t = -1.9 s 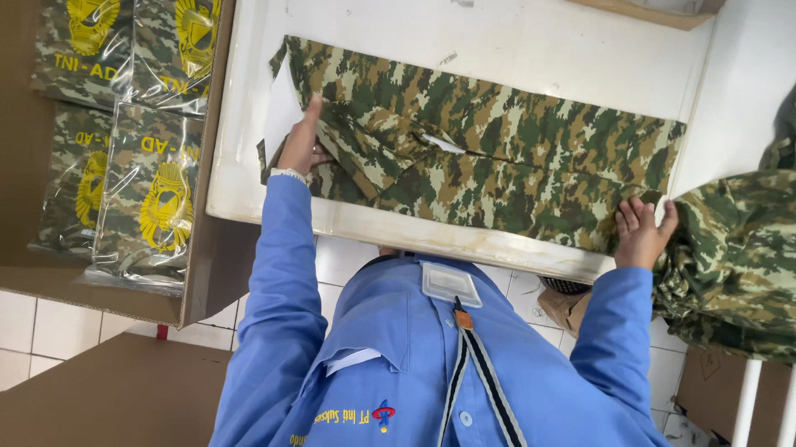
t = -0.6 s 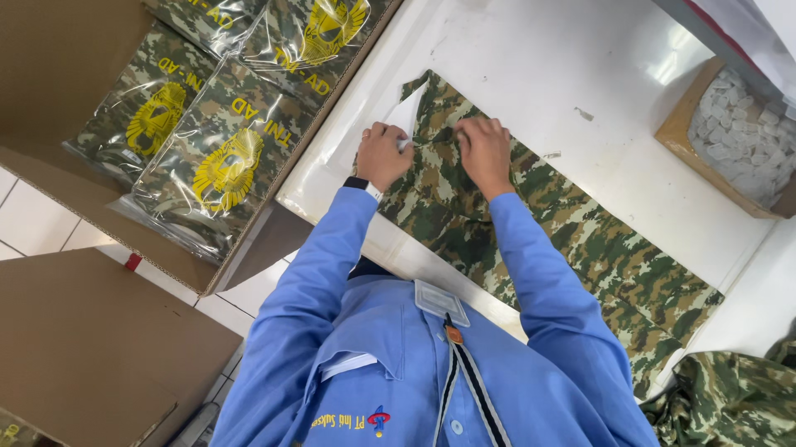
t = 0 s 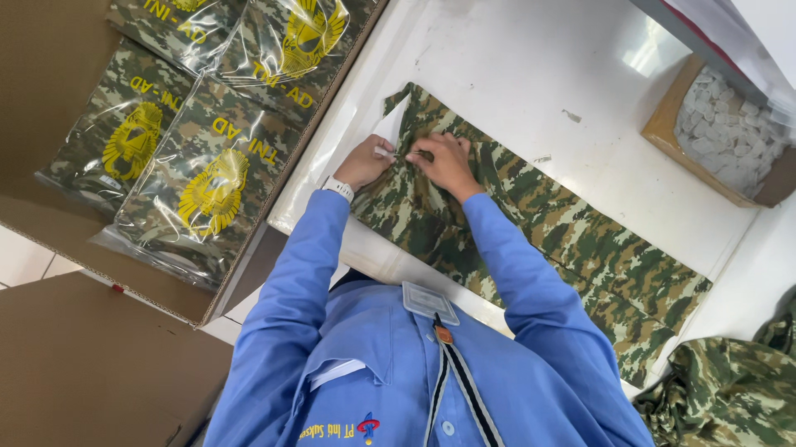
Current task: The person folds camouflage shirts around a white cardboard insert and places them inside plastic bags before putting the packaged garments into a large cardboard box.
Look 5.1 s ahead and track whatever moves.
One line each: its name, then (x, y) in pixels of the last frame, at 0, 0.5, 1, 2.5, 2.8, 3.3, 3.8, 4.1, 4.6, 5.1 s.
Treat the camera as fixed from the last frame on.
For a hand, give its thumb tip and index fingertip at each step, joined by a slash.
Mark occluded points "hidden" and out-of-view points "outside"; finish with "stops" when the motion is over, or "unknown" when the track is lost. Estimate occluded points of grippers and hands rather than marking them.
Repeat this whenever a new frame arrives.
camouflage shirt: (522, 226) (536, 226) (529, 233) (510, 213) (512, 215) (522, 217) (528, 214) (522, 215) (524, 217) (498, 220)
white cardboard insert: (392, 124) (398, 126) (396, 127) (385, 129) (387, 129) (391, 130) (385, 135) (382, 140) (384, 135) (358, 130)
small white plastic clip: hidden hidden (708, 145) (384, 157) (386, 160) (391, 163) (407, 162) hidden hidden hidden
left hand: (394, 164)/(390, 154) (400, 170)/(389, 159) (403, 170)/(389, 161) (386, 173)/(381, 163) (385, 168)/(381, 161) (387, 170)/(385, 160) (407, 169)/(391, 158) (410, 174)/(396, 163) (386, 171)/(380, 172) (389, 167)/(390, 155)
right hand: (410, 158)/(414, 157) (624, 121)/(634, 99) (696, 145)/(698, 139) (392, 155)/(388, 159) (393, 164)/(386, 155) (405, 181)/(397, 166) (409, 162)/(413, 159) (405, 153)/(411, 154) (400, 179)/(393, 165) (538, 263)/(549, 249)

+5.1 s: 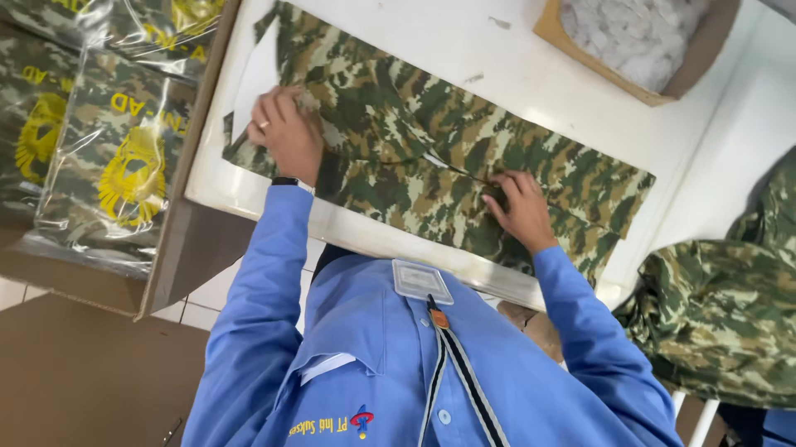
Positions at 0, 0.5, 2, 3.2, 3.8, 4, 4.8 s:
camouflage shirt: (435, 155) (455, 160) (389, 166) (401, 145) (435, 113) (456, 140) (550, 167)
white cardboard insert: (256, 77) (262, 81) (360, 58) hidden (447, 210) (441, 241) (441, 245)
left hand: (307, 116)/(303, 101) (451, 173)/(443, 168) (326, 127)/(314, 129) (334, 50)/(316, 44) (360, 210)/(379, 203) (365, 231)/(383, 227) (457, 207)/(462, 171)
right hand: (486, 194)/(495, 178) (616, 237)/(615, 241) (455, 212)/(476, 189) (480, 50)/(493, 54) (517, 204)/(515, 195) (508, 246)/(506, 238) outside

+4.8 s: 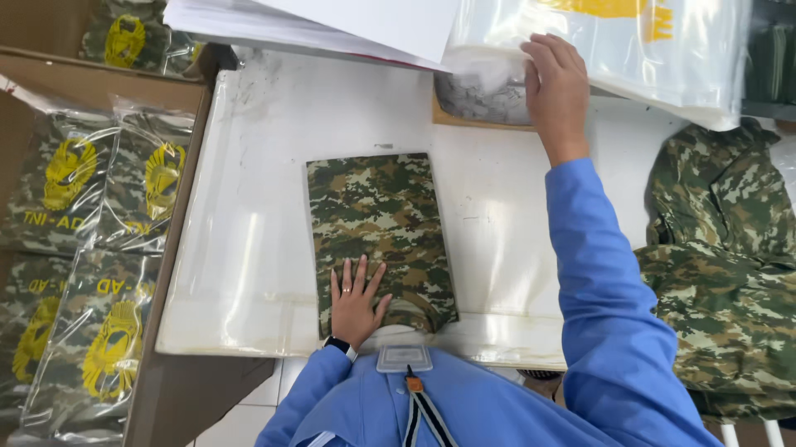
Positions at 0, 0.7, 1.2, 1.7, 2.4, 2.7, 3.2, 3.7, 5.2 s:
clear plastic bag with yellow logo: (603, 25) (605, 9) outside outside (444, 232) (410, 235) (410, 244) (387, 265) (75, 115)
left hand: (391, 296)/(384, 265) (391, 298)/(384, 266) (479, 149)/(493, 121) (500, 61)/(505, 32) (312, 235)/(359, 221) (329, 290)/(328, 285) (364, 325)/(357, 317) (397, 317)/(401, 317) (37, 168)/(10, 144)
right hand: (530, 67)/(520, 53) (526, 44)/(547, 41) (504, 30)/(500, 31) outside (432, 311)/(415, 318) (450, 312)/(434, 312) (465, 329)/(468, 324) (399, 318)/(408, 312) (278, 84)/(251, 72)

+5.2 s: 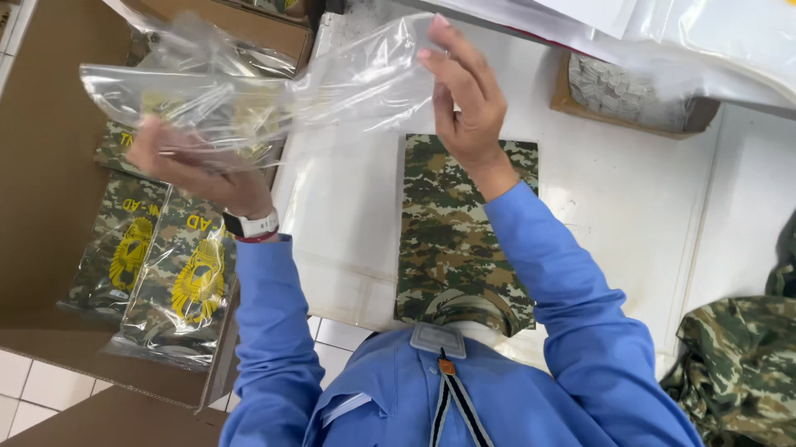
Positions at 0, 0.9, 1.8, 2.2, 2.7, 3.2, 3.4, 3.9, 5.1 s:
camouflage shirt: (460, 236) (460, 236) (473, 248) (470, 249) (470, 244) (474, 242) (462, 244) (443, 245) (443, 222)
white cardboard insert: (473, 330) hidden hidden hidden hidden hidden hidden hidden (407, 306)
clear plastic bag with yellow logo: (255, 99) (492, 76) (502, 84) (506, 90) (499, 95) (478, 94) (465, 95) (472, 102) (435, 243)
left hand: (183, 132)/(163, 104) (419, 142)/(414, 127) (415, 147)/(412, 143) (415, 151)/(413, 145) (415, 147)/(409, 137) (400, 183)/(400, 179) (393, 189)/(394, 177) (384, 173)/(376, 165) (360, 308)/(350, 289)
right hand: (443, 68)/(424, 52) (540, 145)/(542, 149) (530, 186)/(555, 170) (536, 204)/(539, 203) (407, 204)/(411, 204) (426, 197)/(414, 188) (465, 198)/(512, 167) (517, 209)/(523, 212) (483, 339)/(491, 327)

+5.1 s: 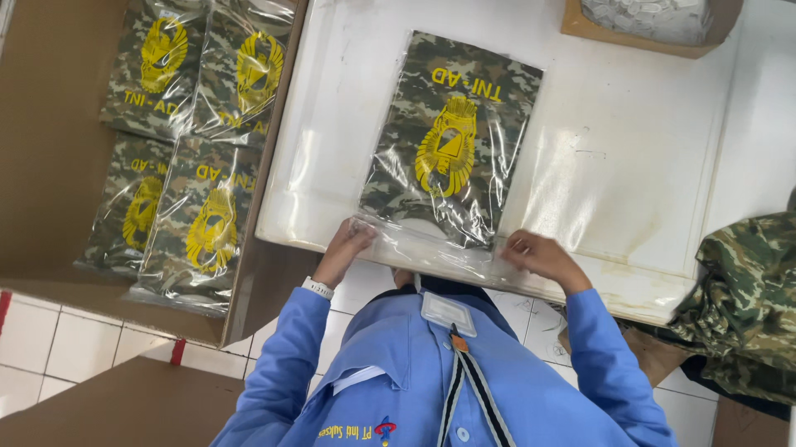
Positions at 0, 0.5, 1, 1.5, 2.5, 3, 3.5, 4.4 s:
camouflage shirt: (454, 139) (448, 156) (387, 190) (56, 227) (207, 221) (191, 229) stops
clear plastic bag with yellow logo: (448, 149) (447, 167) (384, 202) (47, 230) (210, 223) (195, 235) stops
left hand: (374, 229)/(362, 217) (323, 221)/(353, 215) (332, 226)/(316, 208) outside (214, 244)/(197, 226) (361, 211)/(365, 195) (722, 337)/(749, 340) (701, 339)/(733, 331)
right hand: (499, 256)/(506, 248) (504, 202)/(505, 189) (448, 229)/(447, 220) (418, 201)/(422, 209) (463, 207)/(461, 201) (717, 278)/(749, 273) outside/(773, 333) outside

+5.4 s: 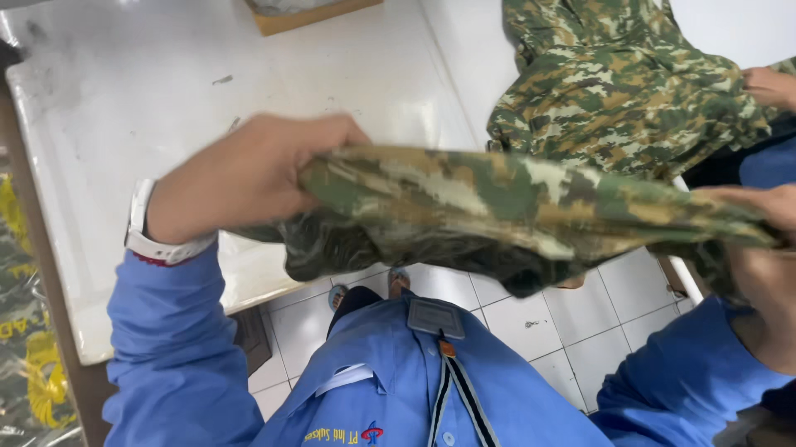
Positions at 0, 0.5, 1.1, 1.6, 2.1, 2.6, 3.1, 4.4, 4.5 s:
camouflage shirt: (510, 211) (388, 199) (303, 190) (305, 200) (309, 217) (318, 198) (332, 183) stops

